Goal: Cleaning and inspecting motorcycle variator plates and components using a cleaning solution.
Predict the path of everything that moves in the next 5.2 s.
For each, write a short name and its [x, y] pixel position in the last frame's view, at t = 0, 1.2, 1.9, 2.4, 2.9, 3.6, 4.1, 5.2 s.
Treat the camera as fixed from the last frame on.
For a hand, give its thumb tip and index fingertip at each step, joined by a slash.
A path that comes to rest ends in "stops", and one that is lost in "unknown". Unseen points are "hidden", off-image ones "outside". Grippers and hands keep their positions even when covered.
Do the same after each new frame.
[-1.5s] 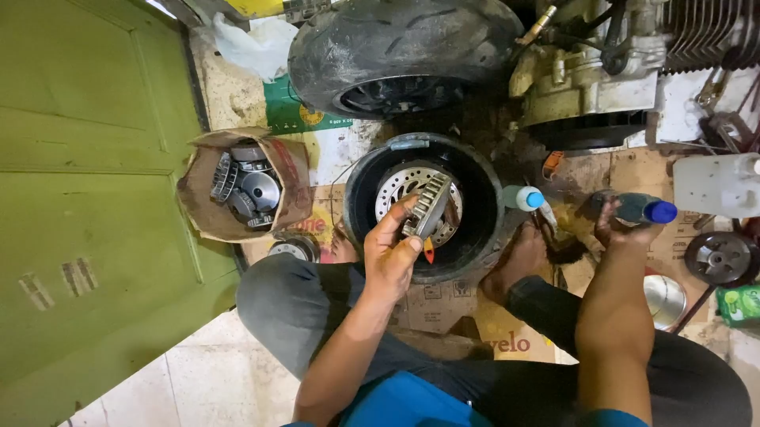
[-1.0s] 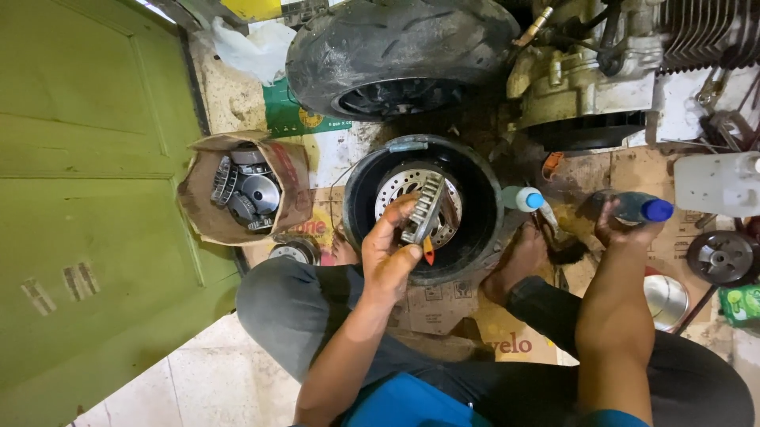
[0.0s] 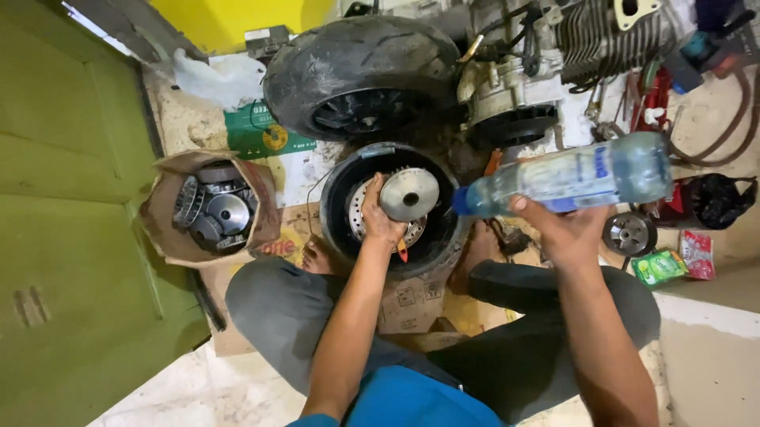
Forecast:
round finned metal variator plate: [408, 196] [416, 193] [412, 193] [408, 194] [411, 193] [405, 196] [409, 201] [422, 212]
clear plastic bottle with dark blue cap: [568, 179] [590, 202] [557, 236] [558, 249] [570, 251] [585, 237] [567, 234] [559, 191]
left hand: [374, 173]/[384, 180] [385, 172]/[401, 177] [388, 177]/[396, 179] [387, 175]/[395, 181] [388, 173]/[405, 168] [387, 177]/[398, 180] [381, 179]/[424, 173] [408, 189]/[434, 191]
right hand: [511, 204]/[554, 160] [523, 210]/[585, 172] [506, 229]/[561, 195] [488, 243]/[509, 203] [503, 240]/[520, 202] [502, 245]/[543, 186] [494, 247]/[528, 199] [515, 203]/[548, 161]

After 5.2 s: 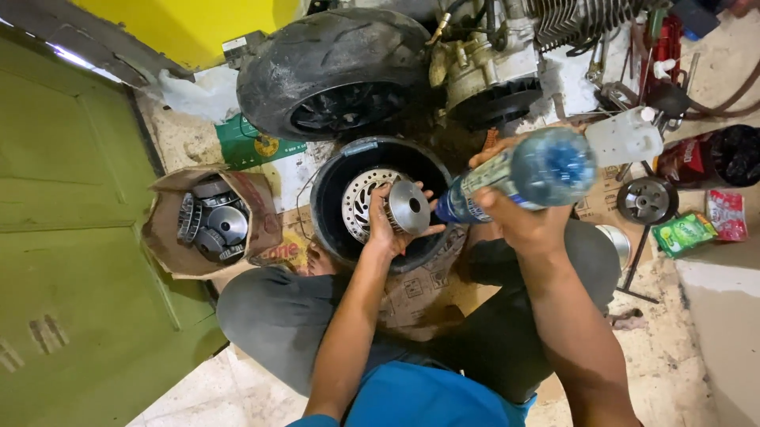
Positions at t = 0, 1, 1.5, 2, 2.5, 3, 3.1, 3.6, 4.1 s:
round finned metal variator plate: [407, 208] [393, 193] [407, 186] [403, 188] [403, 187] [408, 181] [406, 179] [395, 173] [398, 170]
clear plastic bottle with dark blue cap: [517, 180] [545, 203] [544, 204] [538, 192] [533, 199] [531, 213] [532, 215] [544, 215] [536, 220]
left hand: [389, 186]/[418, 184] [377, 181]/[364, 190] [388, 174]/[391, 176] [377, 176]/[388, 174] [376, 178]/[384, 177] [393, 185]/[389, 176] [394, 187]/[389, 174] [404, 189]/[393, 170] [403, 189]/[389, 170]
right hand: [471, 198]/[503, 150] [510, 208]/[566, 177] [505, 214]/[577, 180] [514, 205]/[563, 171] [498, 204]/[556, 178] [496, 225]/[558, 190] [496, 228]/[560, 194] [503, 227]/[573, 194] [501, 240]/[551, 200]

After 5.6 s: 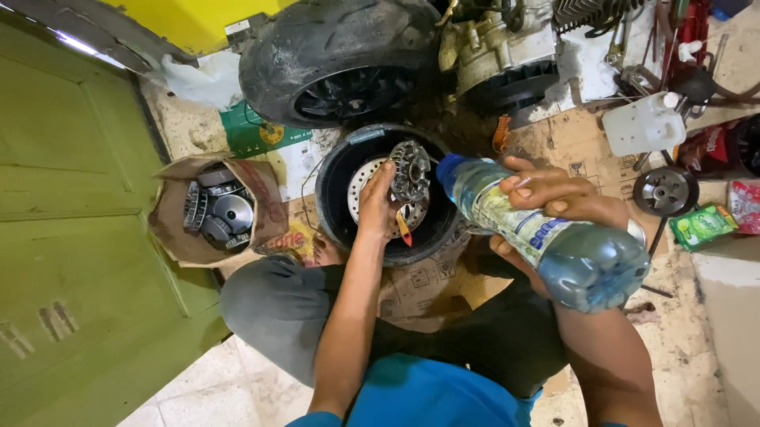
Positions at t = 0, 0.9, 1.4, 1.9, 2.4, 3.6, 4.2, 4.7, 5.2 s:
clear plastic bottle with dark blue cap: [538, 224] [556, 226] [560, 229] [550, 234] stops
right hand: [499, 248]/[550, 208] [519, 254]/[589, 210] [524, 256]/[592, 213] [512, 259]/[569, 218] [511, 267]/[572, 219] [513, 260]/[580, 221] [510, 260]/[570, 218] [504, 266]/[561, 220] [508, 263]/[563, 215]

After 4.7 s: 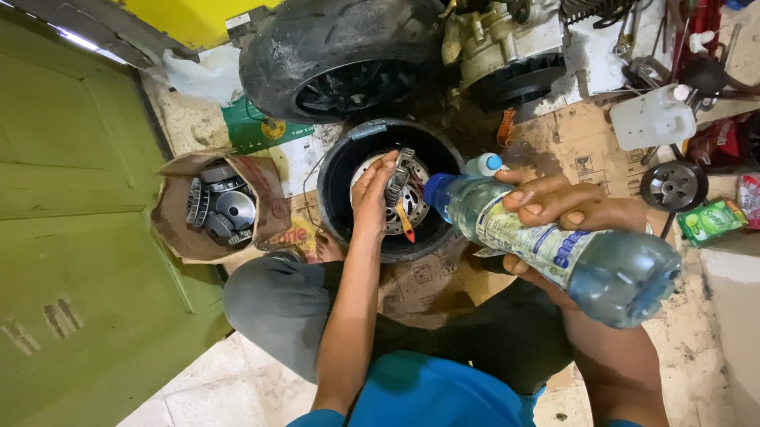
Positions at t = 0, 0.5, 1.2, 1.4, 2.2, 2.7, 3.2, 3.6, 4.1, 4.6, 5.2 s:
clear plastic bottle with dark blue cap: [550, 241] [551, 237] [551, 235] [560, 238] [565, 239] [565, 239] [563, 238] [563, 237] [562, 242] [572, 238] [573, 237]
left hand: [391, 165]/[395, 154] [388, 167]/[390, 153] [378, 156]/[380, 158] [384, 178]/[384, 181] [391, 165]/[396, 155] [386, 155]/[385, 159] [390, 176]/[399, 156] [394, 168]/[393, 155] [395, 164]/[394, 157] [386, 161]/[402, 158] [393, 174]/[394, 157]
right hand: [507, 268]/[566, 222] [511, 265]/[568, 217] [516, 259]/[574, 213] [522, 267]/[588, 222] [523, 264]/[590, 227] [527, 268]/[591, 227] [526, 268]/[586, 225] [526, 268]/[588, 224] [529, 271]/[589, 228] [533, 263]/[604, 221] [531, 259]/[600, 222]

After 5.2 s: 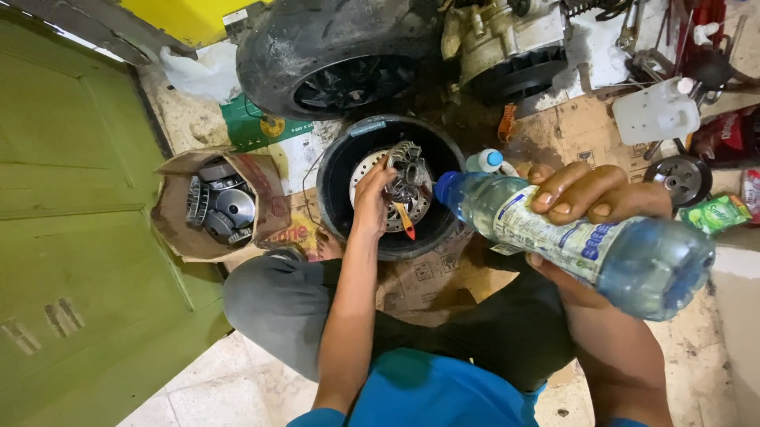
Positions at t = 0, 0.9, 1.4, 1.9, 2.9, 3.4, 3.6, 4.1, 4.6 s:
clear plastic bottle with dark blue cap: [574, 235] [565, 240] [561, 248] [561, 248] [560, 247] [545, 258] [545, 258] [543, 258] [561, 251]
left hand: [391, 171]/[393, 154] [393, 162]/[391, 149] [392, 158]/[400, 153] [390, 169]/[401, 152] [397, 164]/[394, 149] [393, 161]/[395, 150] [391, 164]/[393, 149] [370, 178]/[380, 154] [352, 178]/[367, 160]
right hand: [531, 258]/[601, 220] [530, 268]/[591, 222] [588, 265]/[579, 231] [538, 279]/[578, 227] [662, 263]/[574, 236] [644, 266]/[551, 247] [619, 280]/[546, 248] [595, 287]/[546, 252] [651, 284]/[573, 242]

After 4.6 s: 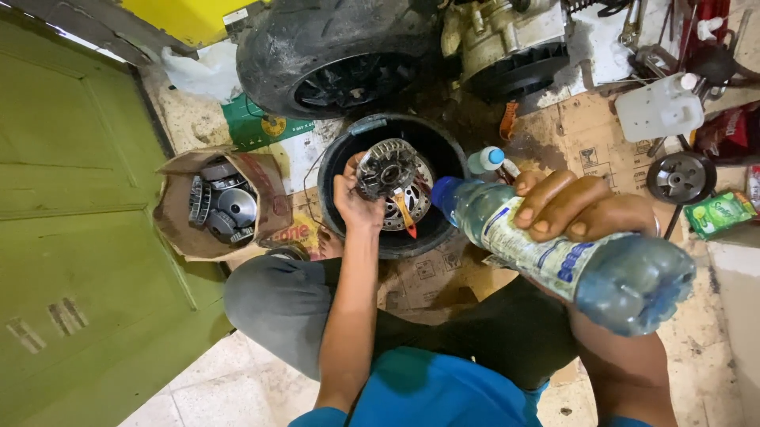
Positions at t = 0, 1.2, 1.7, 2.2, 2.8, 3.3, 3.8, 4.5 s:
round finned metal variator plate: [387, 170] [396, 168] [391, 161] [397, 171] [366, 172] [389, 174] [364, 176] [411, 175]
clear plastic bottle with dark blue cap: [560, 248] [574, 235] [607, 122] [594, 137] [547, 158] [567, 140] stops
left hand: [352, 176]/[366, 158] [362, 156]/[374, 158] [410, 176]/[387, 151] [402, 170]/[390, 154] [377, 178]/[367, 162] [408, 183]/[395, 172] [333, 181]/[354, 157] [395, 180]/[418, 144]
right hand: [649, 280]/[570, 238] [538, 258]/[605, 219] [716, 75]/[655, 70] [622, 107]/[610, 115] [539, 143]/[544, 155] [566, 126]/[594, 132] [754, 135]/[750, 133] [596, 196]/[602, 197]

